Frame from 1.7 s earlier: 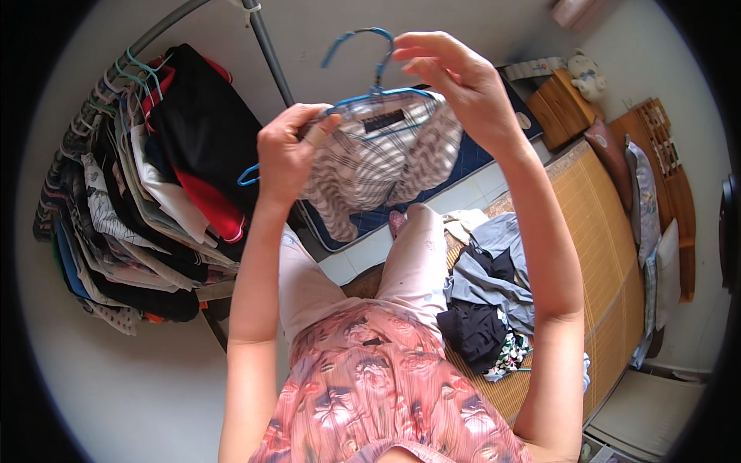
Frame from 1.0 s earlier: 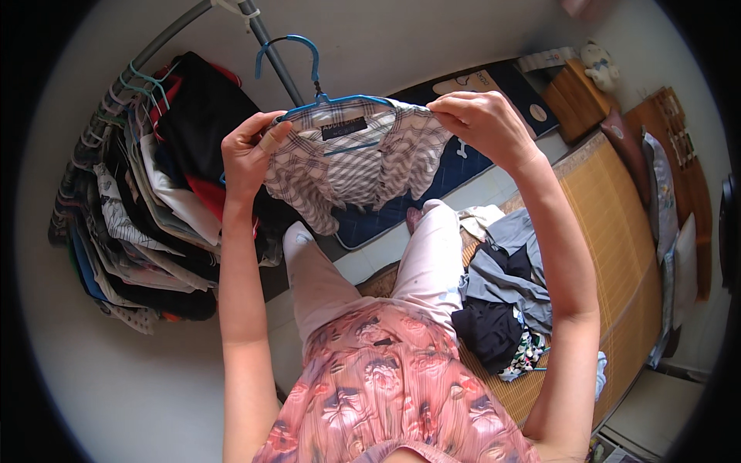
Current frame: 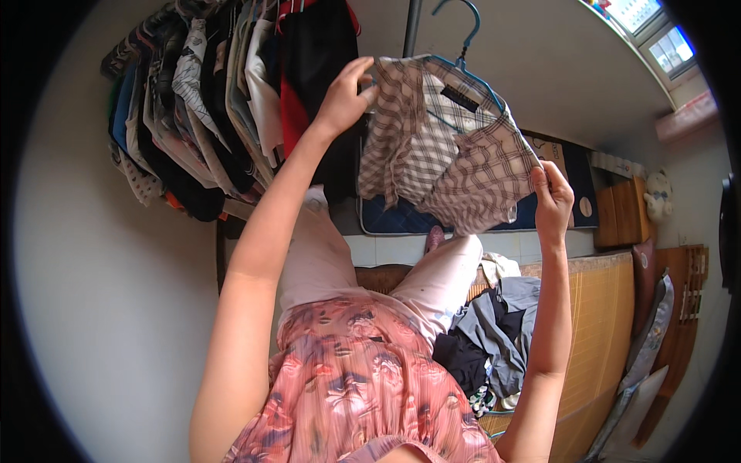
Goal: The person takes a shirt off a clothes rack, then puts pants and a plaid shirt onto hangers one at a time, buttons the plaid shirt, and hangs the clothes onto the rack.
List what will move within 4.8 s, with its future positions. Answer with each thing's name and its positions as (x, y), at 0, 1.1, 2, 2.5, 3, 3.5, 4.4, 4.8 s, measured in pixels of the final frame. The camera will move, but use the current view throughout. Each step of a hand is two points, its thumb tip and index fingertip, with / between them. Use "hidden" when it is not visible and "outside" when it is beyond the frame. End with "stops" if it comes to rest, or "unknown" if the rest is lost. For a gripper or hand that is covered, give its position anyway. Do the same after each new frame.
plaid shirt: (440, 150) (383, 57) (423, 66) (424, 62) (435, 40) (398, 72) (438, 60) (409, 62)
blue hanger: (460, 67) outside outside outside outside outside outside outside
left hand: (376, 82)/(372, 56) (367, 86)/(352, 65) (382, 67)/(358, 56) (415, 93)/(411, 74) (407, 91)/(396, 89) (377, 102)/(369, 96) (423, 117)/(421, 106) (387, 142)/(386, 131)
right hand: (534, 167)/(530, 170) (418, 40)/(425, 45) (479, 48)/(476, 50) (486, 49)/(483, 49) (508, 36)/(505, 34) (482, 20)/(482, 19) (498, 25)/(491, 14) (487, 60)/(495, 51)

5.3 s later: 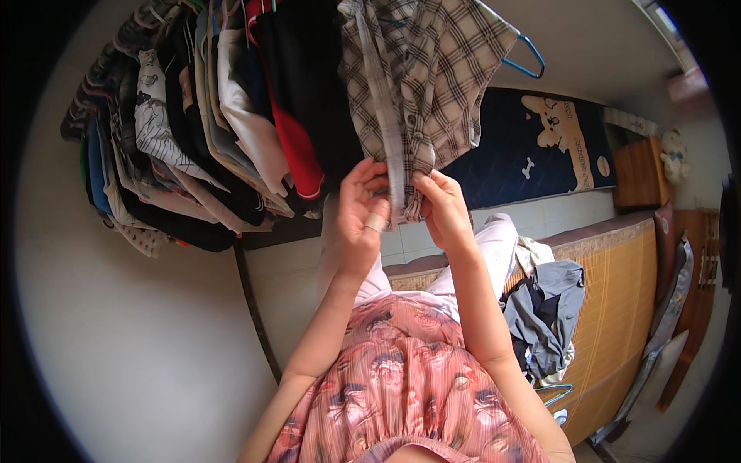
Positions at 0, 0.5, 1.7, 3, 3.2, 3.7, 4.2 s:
plaid shirt: (423, 87) (399, 119) (409, 132) (397, 136) (395, 144) (392, 149) (389, 140)
left hand: (392, 201)/(375, 160) (349, 204)/(338, 185) (384, 217)/(371, 205) (348, 236)/(347, 222) (349, 239)/(344, 236) (345, 239)/(347, 229) (332, 221)/(335, 212)
right hand: (415, 171)/(400, 173) (402, 228)/(399, 203) (409, 184)/(403, 184) (422, 220)/(426, 203) (381, 238)/(383, 223) (376, 248)/(379, 236) (408, 220)/(402, 204)

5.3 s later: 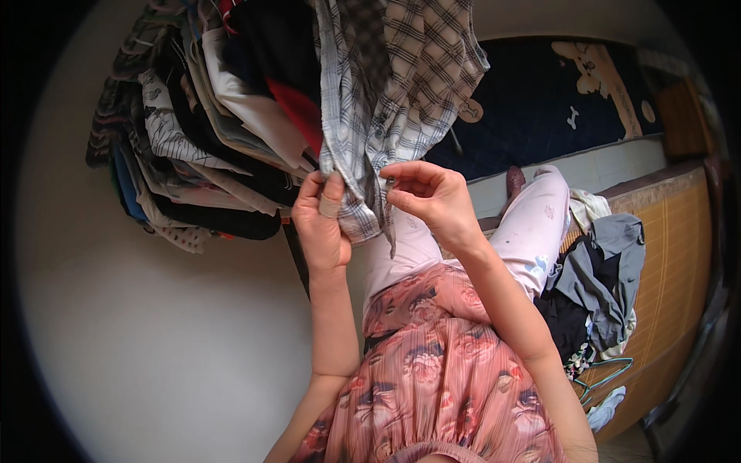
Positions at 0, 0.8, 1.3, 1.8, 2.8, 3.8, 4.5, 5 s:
plaid shirt: (394, 81) (394, 85) (403, 82) (399, 85) (403, 87) (409, 78) (408, 59) (409, 61)
left hand: (333, 178)/(336, 171) (345, 181)/(333, 176) (376, 192)/(362, 188) (336, 199)/(338, 188) (361, 196)/(348, 190) (375, 198)/(364, 188) (380, 182)/(379, 176) (398, 184)/(392, 176)
right hand: (391, 195)/(383, 174) (408, 206)/(411, 170) (375, 189)/(378, 170) (367, 169)/(363, 169) (390, 191)/(395, 177) (392, 188)/(400, 176) (400, 180)/(406, 165) (409, 176)/(416, 167)

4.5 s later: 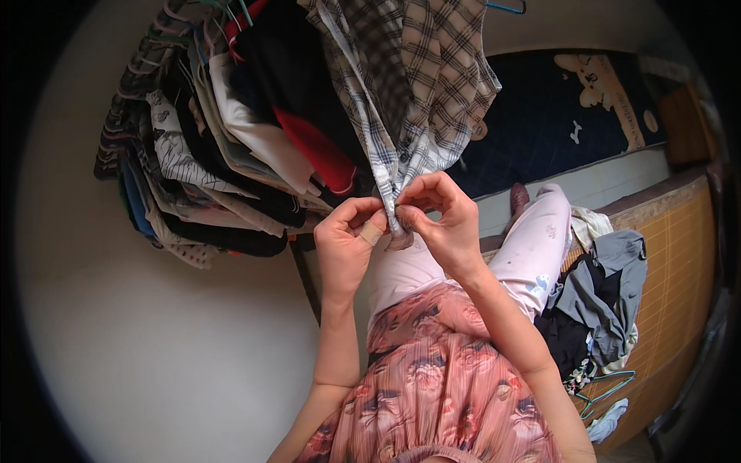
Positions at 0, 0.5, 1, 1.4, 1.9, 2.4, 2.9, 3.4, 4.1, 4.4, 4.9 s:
plaid shirt: (411, 87) (411, 87) (414, 87) (412, 90) (415, 97) (408, 97) (413, 93) (410, 89) (415, 49) (419, 55) (419, 55)
left hand: (384, 210)/(383, 204) (401, 211)/(395, 203) (400, 207)/(394, 202) (393, 201)/(394, 201) (385, 181)/(378, 193) (367, 188)/(369, 206) (385, 198)/(375, 194) (387, 198)/(383, 190) (411, 183)/(405, 177) (407, 180)/(402, 176) (388, 171)/(390, 163)
right hand: (403, 207)/(410, 194) (412, 203)/(419, 193) (411, 199)/(423, 183) (414, 199)/(432, 183) (404, 215)/(415, 204) (398, 203)/(405, 192) (402, 201)/(409, 197) (403, 190)/(407, 186) (417, 174)/(417, 172) (421, 172)/(420, 174) (452, 168)/(454, 147)

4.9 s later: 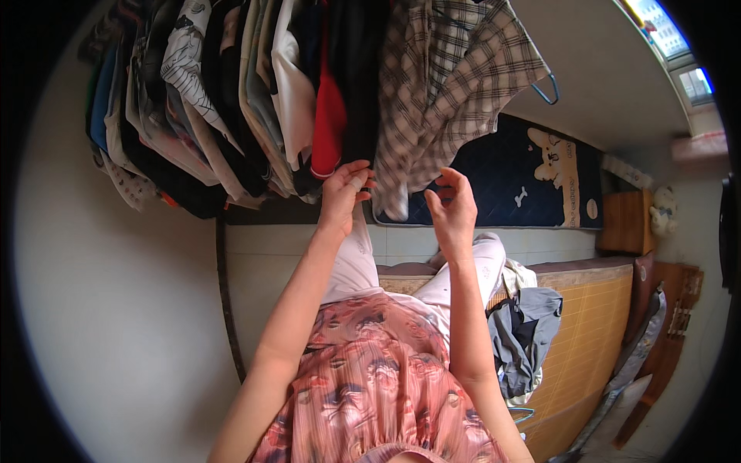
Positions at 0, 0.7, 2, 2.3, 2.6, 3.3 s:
plaid shirt: (449, 87) (449, 87) (467, 72) (468, 69) (456, 65) (408, 43)
blue hanger: (544, 88) (544, 88) outside outside outside outside
left hand: (368, 174)/(371, 167) (416, 171)/(416, 155) outside (492, 5)/(491, 27) outside (374, 156)/(378, 137)
right hand: (431, 192)/(440, 175) (469, 87)/(492, 65) (549, 84)/(544, 70) (543, 89)/(539, 74) (480, 89)/(489, 78) (369, 204)/(381, 174)

